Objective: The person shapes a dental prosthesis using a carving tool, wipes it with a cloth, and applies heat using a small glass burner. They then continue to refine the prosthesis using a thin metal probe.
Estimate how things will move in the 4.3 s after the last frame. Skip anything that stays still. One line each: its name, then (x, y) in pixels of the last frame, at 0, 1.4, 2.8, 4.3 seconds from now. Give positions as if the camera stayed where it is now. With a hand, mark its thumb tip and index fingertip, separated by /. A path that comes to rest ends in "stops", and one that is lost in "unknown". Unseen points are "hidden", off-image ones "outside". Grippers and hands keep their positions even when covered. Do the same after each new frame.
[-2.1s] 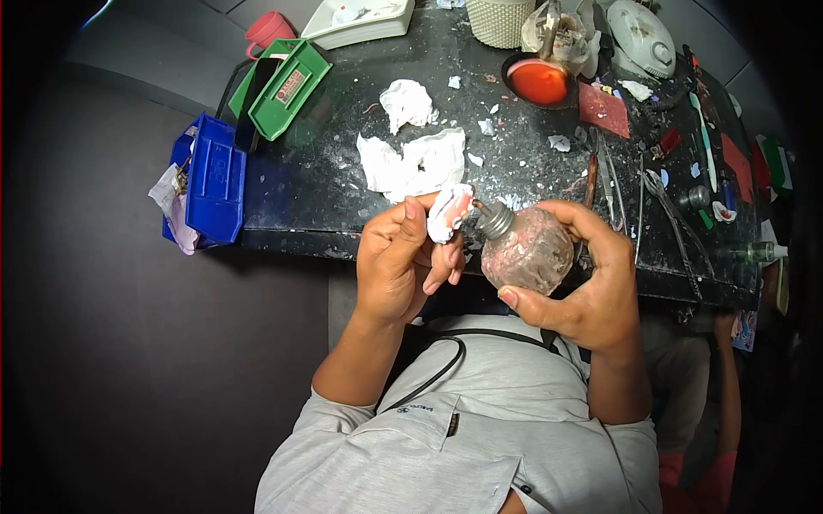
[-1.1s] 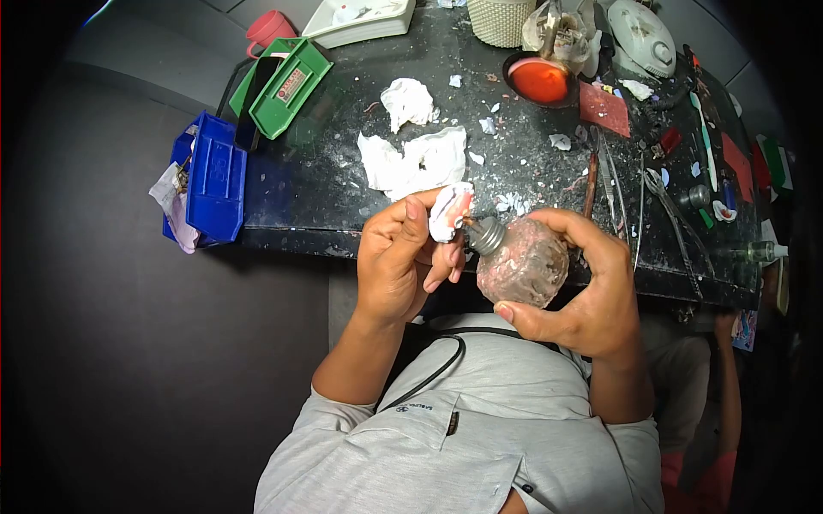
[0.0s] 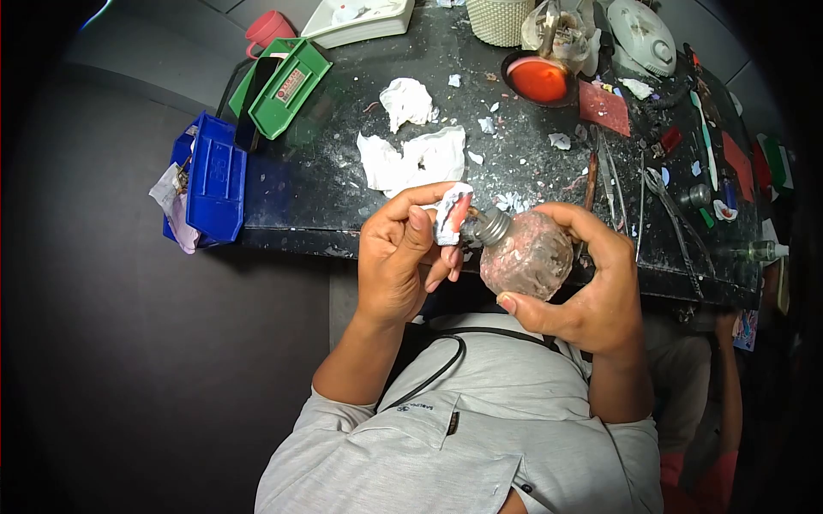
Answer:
white dental cast with pink wax denture: (453, 213) (447, 213) (447, 214) (437, 203)
round glass spirit burner: (525, 254) (524, 251) (521, 251) (506, 256)
left hand: (411, 206)/(457, 190) (394, 193)/(461, 196) (397, 195)/(465, 204) (448, 226)/(411, 187)
right hand: (508, 303)/(537, 221) (507, 298)/(536, 220) (505, 294)/(532, 220) (489, 298)/(518, 229)

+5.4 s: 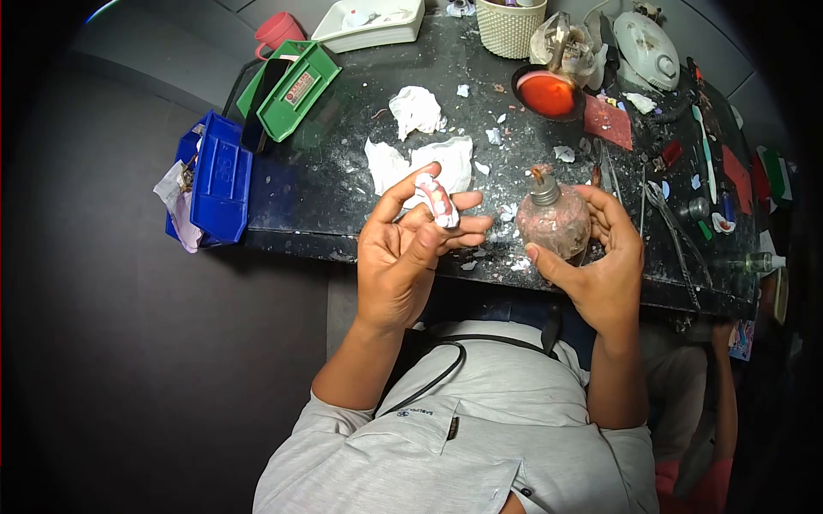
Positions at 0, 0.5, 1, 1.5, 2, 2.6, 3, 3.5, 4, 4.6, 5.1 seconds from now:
white dental cast with pink wax denture: (437, 202) (431, 205) (435, 194) (442, 201) (444, 194) (449, 216) (468, 260) (473, 278) (489, 267) (500, 288) (501, 288)
round glass spirit burner: (553, 221) (553, 223) (531, 203) (537, 194) stops
flat metal wax knife: (607, 177) (607, 177) (607, 177) (607, 177) (607, 177) (605, 199) (624, 201) (670, 229) (507, 232) (505, 293) (516, 311)
left hand: (431, 220)/(433, 166) (452, 235)/(421, 166) (455, 216)/(422, 163) (464, 225)/(428, 167) (458, 222)/(424, 162) (441, 231)/(422, 194) (457, 279)/(427, 242) (466, 299)/(435, 257) (475, 288)/(459, 242) (482, 289)/(492, 239) (478, 299)/(491, 250)
right hand: (535, 249)/(574, 194) (538, 254)/(581, 195) (511, 236)/(561, 176) (548, 240)/(603, 186) (630, 251)/(652, 228) (632, 239)/(634, 222) (661, 245)/(658, 232) (656, 253)/(655, 241) (596, 296)/(599, 272) (537, 312)/(535, 293) (533, 307)/(533, 293)

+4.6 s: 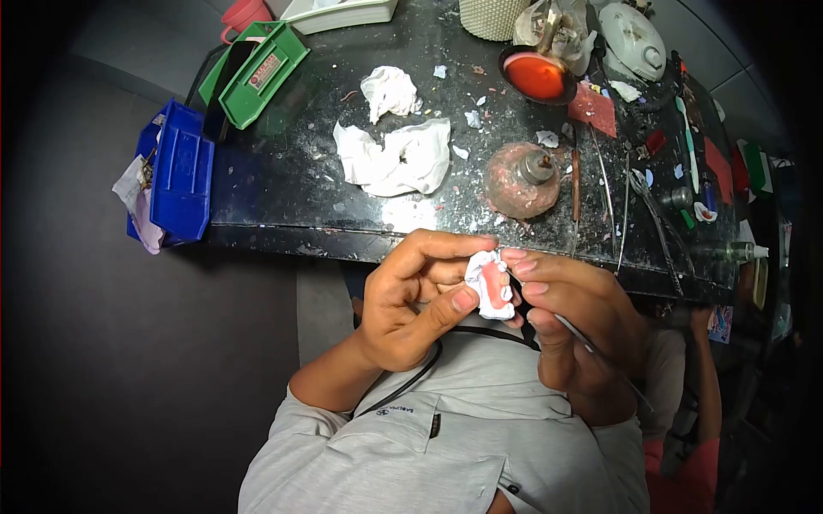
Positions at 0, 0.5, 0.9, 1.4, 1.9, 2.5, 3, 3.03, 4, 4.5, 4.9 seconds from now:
white dental cast with pink wax denture: (491, 284) (491, 283) (490, 283) (482, 287) (483, 269) (485, 260) (485, 265) (485, 265) (491, 265) (487, 272) (485, 271)
flat metal wax knife: (575, 334) (577, 343) (587, 325) (640, 293) (603, 298) (562, 340) (554, 349) (554, 349) (652, 310) (562, 359) (561, 358)
left hand: (472, 286)/(480, 230) (466, 296)/(479, 242) (465, 285)/(492, 241) (458, 276)/(497, 244) (464, 269)/(486, 233) (479, 293)/(454, 253) (477, 295)/(454, 257) (477, 295)/(454, 258) (480, 293)/(460, 254) (479, 301)/(459, 263) (477, 297)/(456, 264)
right hand: (535, 311)/(533, 290) (530, 305)/(530, 290) (531, 289)/(533, 275) (607, 267)/(599, 246) (561, 273)/(565, 255) (508, 296)/(516, 277) (503, 303)/(510, 290) (503, 302)/(510, 289) (601, 272)/(611, 250) (498, 319)/(514, 294) (499, 317)/(512, 295)

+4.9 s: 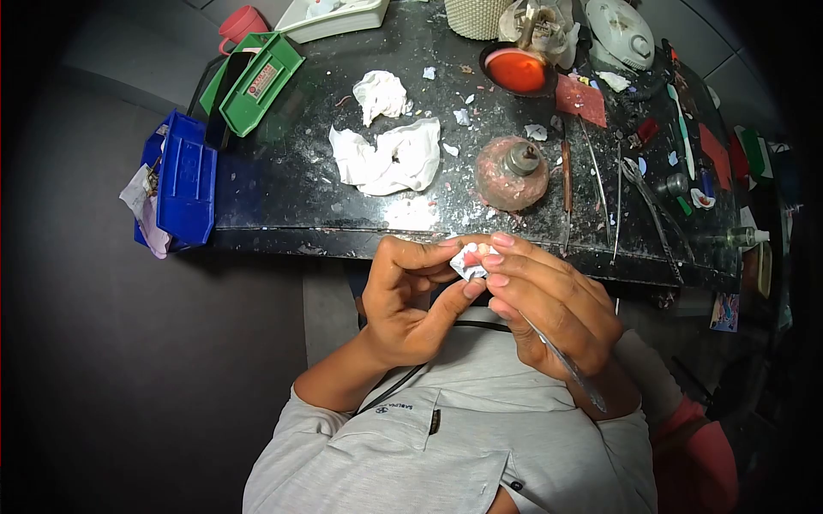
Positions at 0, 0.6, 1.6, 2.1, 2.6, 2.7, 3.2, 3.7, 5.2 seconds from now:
white dental cast with pink wax denture: (473, 261) (475, 258) (476, 269) (472, 270) (462, 248) (458, 242) (464, 244) (463, 257) (492, 296)
flat metal wax knife: (547, 341) (548, 331) (565, 312) (590, 279) (614, 222) (568, 190) (594, 181) stops
thin metal probe: (619, 206) (619, 206) (619, 206) (619, 206) (619, 206) (619, 206) (624, 211) (658, 230) (584, 357)
left hand: (468, 287)/(443, 254) (469, 287)/(447, 249) (448, 268)/(471, 228) (446, 262)/(481, 230) (440, 251)/(450, 204) (435, 246)/(448, 201) (442, 247)/(453, 192) (481, 305)/(479, 212) (502, 331)/(515, 253)
right hand: (486, 303)/(496, 280) (498, 291)/(501, 273) (512, 289)/(515, 267) (554, 258)/(554, 239) (578, 223)/(563, 246) (571, 210)/(563, 249) (628, 232)/(634, 220) (662, 237)/(667, 230) (540, 330)/(556, 312)

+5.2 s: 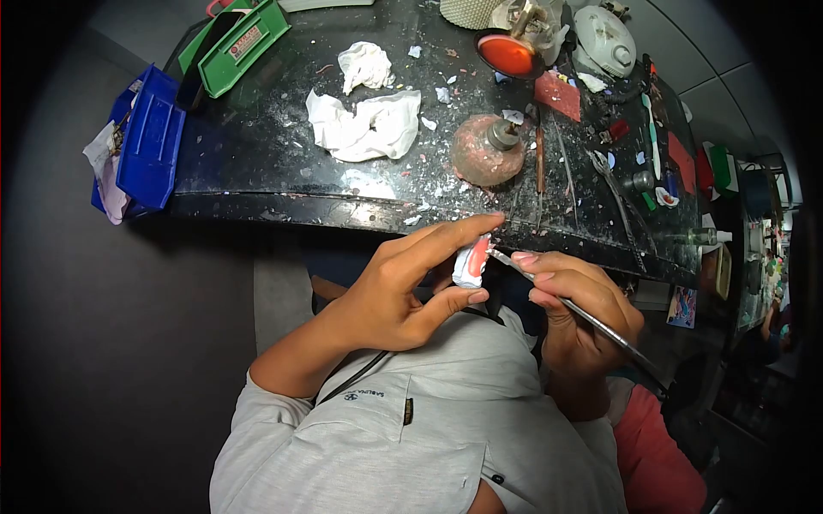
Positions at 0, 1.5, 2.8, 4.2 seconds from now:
white dental cast with pink wax denture: (472, 261) (462, 246) (473, 254) (471, 254)
thin metal probe: (579, 311) (619, 291) (596, 273) (583, 291)
left hand: (481, 299)/(498, 218) (469, 283)/(475, 213) (488, 300)/(496, 216) (477, 291)/(488, 217)
right hand: (526, 291)/(542, 273) (566, 255)/(573, 248) (561, 264)/(550, 246) (535, 276)/(523, 260)

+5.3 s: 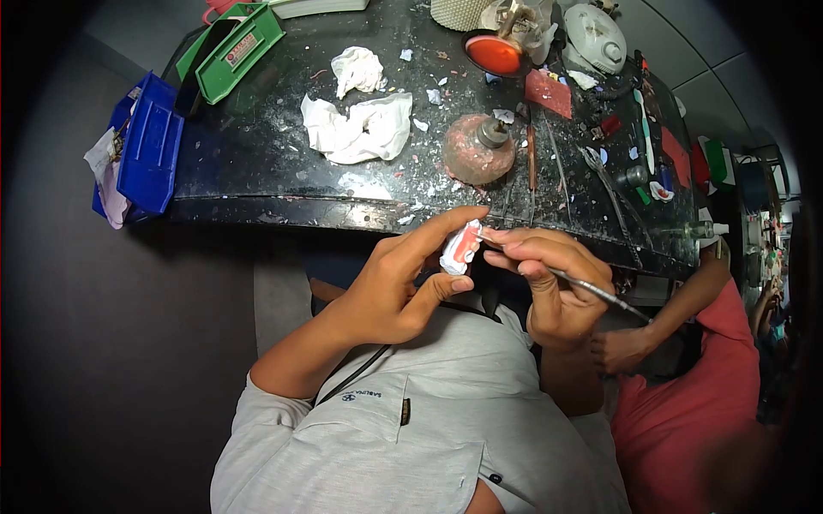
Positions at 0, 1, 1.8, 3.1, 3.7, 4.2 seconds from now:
white dental cast with pink wax denture: (462, 247) (460, 244) (461, 239) (458, 238) (439, 219) (446, 243)
thin metal probe: (574, 280) (565, 286) (567, 290) (562, 287) (644, 204) (563, 272)
left hand: (473, 284)/(476, 210) (462, 276)/(473, 207) (464, 267)/(476, 200) (466, 263)/(475, 196) (453, 258)/(455, 178) (452, 282)/(471, 207)
right hand: (523, 256)/(511, 249) (508, 264)/(502, 253) (501, 267)/(497, 251) (502, 258)/(497, 245) (641, 200)/(623, 197) (524, 255)/(518, 236)

